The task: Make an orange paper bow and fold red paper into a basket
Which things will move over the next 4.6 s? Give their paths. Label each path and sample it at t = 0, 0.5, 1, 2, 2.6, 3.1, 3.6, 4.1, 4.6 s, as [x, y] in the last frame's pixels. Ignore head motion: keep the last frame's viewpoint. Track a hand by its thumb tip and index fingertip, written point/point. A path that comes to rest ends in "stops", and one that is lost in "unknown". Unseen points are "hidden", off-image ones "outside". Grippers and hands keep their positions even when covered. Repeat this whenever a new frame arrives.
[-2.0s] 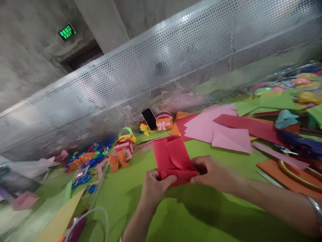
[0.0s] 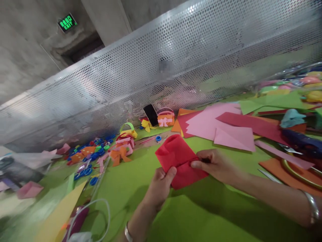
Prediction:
red folded paper: [181, 162] [184, 171] [184, 170] [195, 173] [190, 171] [186, 173] [193, 179] [182, 174] [187, 171]
left hand: [179, 166]/[183, 166] [180, 168]/[187, 169] [180, 170]/[180, 179] [205, 200]/[199, 183] [204, 196]/[198, 181] [215, 206]/[211, 185] [203, 205]/[204, 190] unknown
right hand: [189, 162]/[204, 168] [192, 157]/[202, 168] [192, 158]/[198, 170] [217, 180]/[201, 179] [197, 158]/[184, 157] [182, 194]/[169, 189] [171, 168]/[163, 164] [208, 204]/[185, 180] [213, 214]/[192, 176]

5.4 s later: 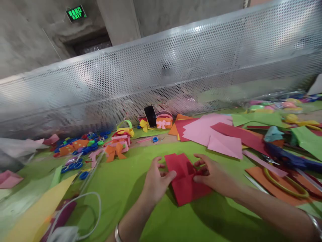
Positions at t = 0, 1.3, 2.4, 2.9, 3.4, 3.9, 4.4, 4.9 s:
red folded paper: [186, 178] [195, 199] [190, 190] [194, 194] [197, 198] [192, 207] [194, 208] [197, 206]
left hand: [173, 170]/[162, 158] [183, 171]/[190, 171] [179, 168]/[184, 170] unknown
right hand: [194, 177]/[191, 157] [202, 164]/[189, 160] [199, 163]/[203, 168] [203, 169]/[197, 165] [201, 168]/[194, 170] [199, 190]/[189, 173] [195, 172]/[190, 177] [192, 182]/[194, 187]

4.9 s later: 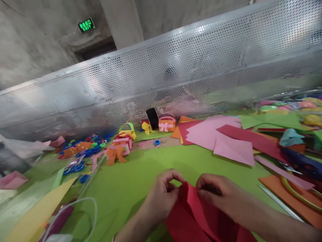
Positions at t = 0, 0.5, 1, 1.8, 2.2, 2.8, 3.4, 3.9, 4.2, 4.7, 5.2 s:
red folded paper: [201, 220] [201, 221] [206, 226] [202, 217] [199, 219] [197, 216] [199, 219] [199, 231] [198, 232] [193, 206] [196, 212]
left hand: [188, 190]/[184, 185] [179, 196]/[191, 202] [189, 198]/[198, 201] [187, 196]/[203, 196] [180, 199]/[189, 190] [183, 196]/[194, 195] [178, 196]/[190, 181] [194, 215]/[197, 218] [198, 227]/[202, 228] [166, 164]/[168, 162] [185, 205]/[172, 167]
right hand: [196, 191]/[198, 197] [198, 193]/[198, 200] [198, 194]/[197, 201] [195, 190]/[196, 196] [197, 198]/[196, 203] [197, 201]/[193, 205] [196, 194]/[203, 208] [201, 209]/[201, 222] [209, 217]/[208, 225] [201, 179]/[204, 187] [196, 183]/[195, 180]

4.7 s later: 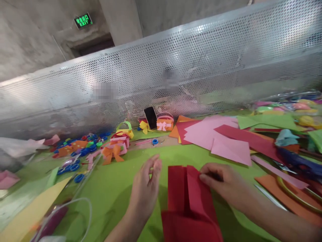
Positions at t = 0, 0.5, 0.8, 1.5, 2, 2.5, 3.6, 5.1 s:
red folded paper: [190, 205] [193, 212] [197, 207] [201, 218] [201, 218] [200, 216] [200, 217] [201, 214]
left hand: [164, 163]/[166, 161] [183, 204]/[170, 167] [177, 204]/[173, 165] [184, 189]/[191, 182] [193, 188]/[195, 206] [197, 194]/[194, 211] [194, 189]/[200, 201] [195, 186]/[185, 211]
right hand: [198, 178]/[202, 187] [194, 182]/[193, 180] [195, 186]/[189, 179] [198, 183]/[190, 182] [203, 185]/[197, 190] [201, 185]/[193, 196] [204, 202]/[197, 202] [215, 210]/[195, 200]

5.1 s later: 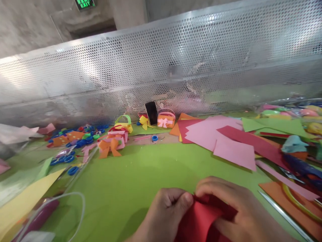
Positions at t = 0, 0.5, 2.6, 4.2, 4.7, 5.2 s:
red folded paper: [202, 220] [202, 224] [212, 232] [208, 218] [189, 191] [191, 181]
left hand: [198, 191]/[184, 215] [198, 191]/[185, 215] [194, 201]/[196, 220] [191, 193]/[186, 210] [169, 166]/[166, 184] [189, 184]/[186, 185]
right hand: [217, 216]/[196, 204] [219, 218]/[209, 216] unknown

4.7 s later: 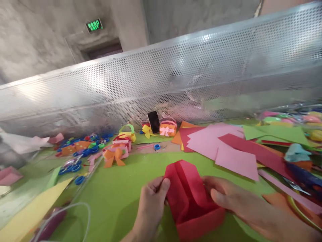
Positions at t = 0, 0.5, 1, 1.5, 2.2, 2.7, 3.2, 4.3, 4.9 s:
red folded paper: [192, 200] [193, 189] [193, 190] [194, 192] [192, 192] [194, 201] [194, 193] [197, 200] [206, 213]
left hand: [172, 175]/[169, 192] [191, 192]/[189, 193] [189, 193]/[186, 195] [192, 200]/[195, 194] [185, 196]/[187, 197] [186, 193]/[185, 203] unknown
right hand: [209, 193]/[191, 182] [199, 192]/[193, 186] [198, 188]/[190, 183] [199, 192]/[189, 186] [209, 181]/[202, 163] [203, 184]/[202, 188] [201, 198]/[194, 194] [197, 215]/[194, 207] [203, 206]/[199, 205]

